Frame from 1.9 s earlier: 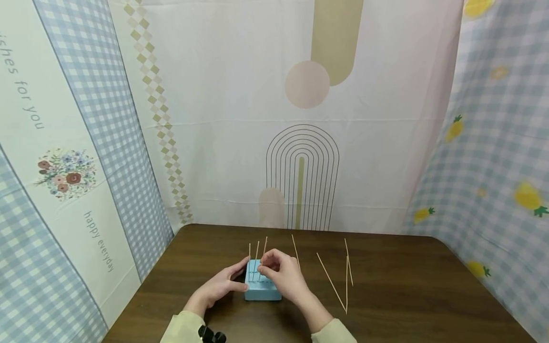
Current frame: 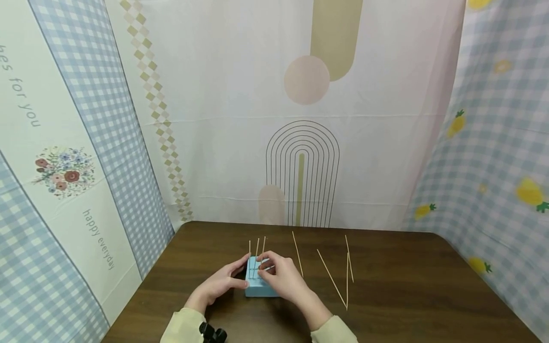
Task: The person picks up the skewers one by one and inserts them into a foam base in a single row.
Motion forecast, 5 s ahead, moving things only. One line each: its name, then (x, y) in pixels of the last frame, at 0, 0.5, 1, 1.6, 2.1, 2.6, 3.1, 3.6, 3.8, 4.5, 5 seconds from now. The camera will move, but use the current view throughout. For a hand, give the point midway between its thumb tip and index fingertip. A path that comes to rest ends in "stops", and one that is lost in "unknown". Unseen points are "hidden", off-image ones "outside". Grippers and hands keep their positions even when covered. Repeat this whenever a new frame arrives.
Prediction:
right hand: (259, 267) (260, 267) (265, 266) (273, 263) (280, 262) (294, 257) (326, 259) (343, 254) (348, 254) (353, 261) (353, 264)

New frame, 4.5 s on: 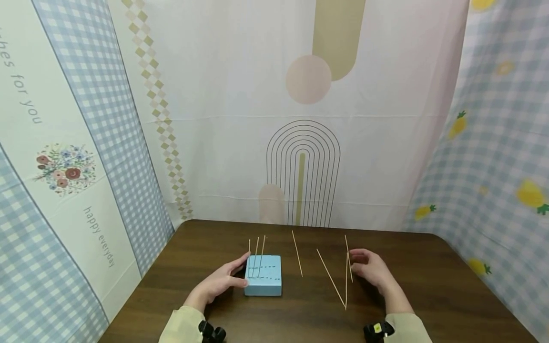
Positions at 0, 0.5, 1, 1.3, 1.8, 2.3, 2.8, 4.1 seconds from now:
thin bamboo skewer: (349, 258) (349, 259) (350, 258) (349, 258) (350, 259) (349, 258) (350, 258) (353, 222)
right hand: (352, 260) (352, 263) (353, 264) (353, 265) (354, 265) (355, 265) (355, 265) (344, 236)

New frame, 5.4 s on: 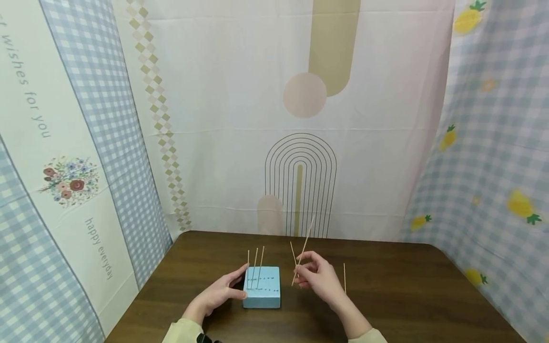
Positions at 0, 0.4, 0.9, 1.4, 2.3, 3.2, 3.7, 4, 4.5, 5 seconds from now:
thin bamboo skewer: (303, 251) (294, 246) (278, 248) (275, 255) (271, 261) stops
right hand: (298, 263) (286, 258) (274, 261) (272, 261) (269, 262) (266, 263) (267, 264) (266, 265) stops

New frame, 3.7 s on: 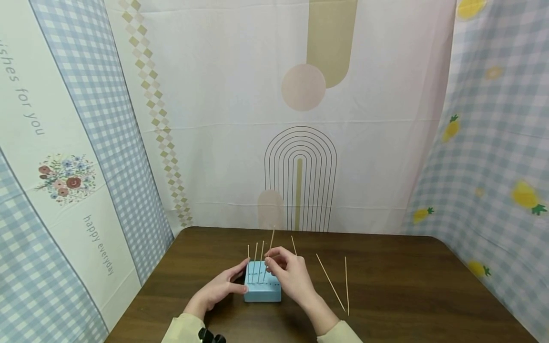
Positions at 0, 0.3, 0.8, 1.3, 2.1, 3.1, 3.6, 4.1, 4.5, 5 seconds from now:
right hand: (267, 258) (267, 260) (266, 262) (266, 263) (266, 270) (266, 269) (266, 269) (264, 271) (266, 271) (276, 267)

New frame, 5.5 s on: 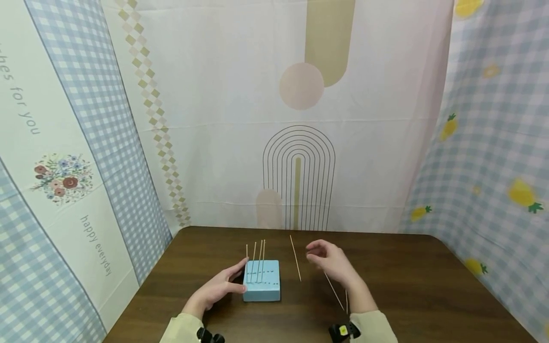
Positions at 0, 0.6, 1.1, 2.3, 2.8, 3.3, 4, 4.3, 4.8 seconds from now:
thin bamboo skewer: (347, 296) (347, 296) (346, 285) (350, 280) (330, 266) (290, 250) (277, 255) stops
right hand: (309, 254) (347, 268) (347, 274) (351, 269) (332, 253) (292, 240) (275, 244) stops

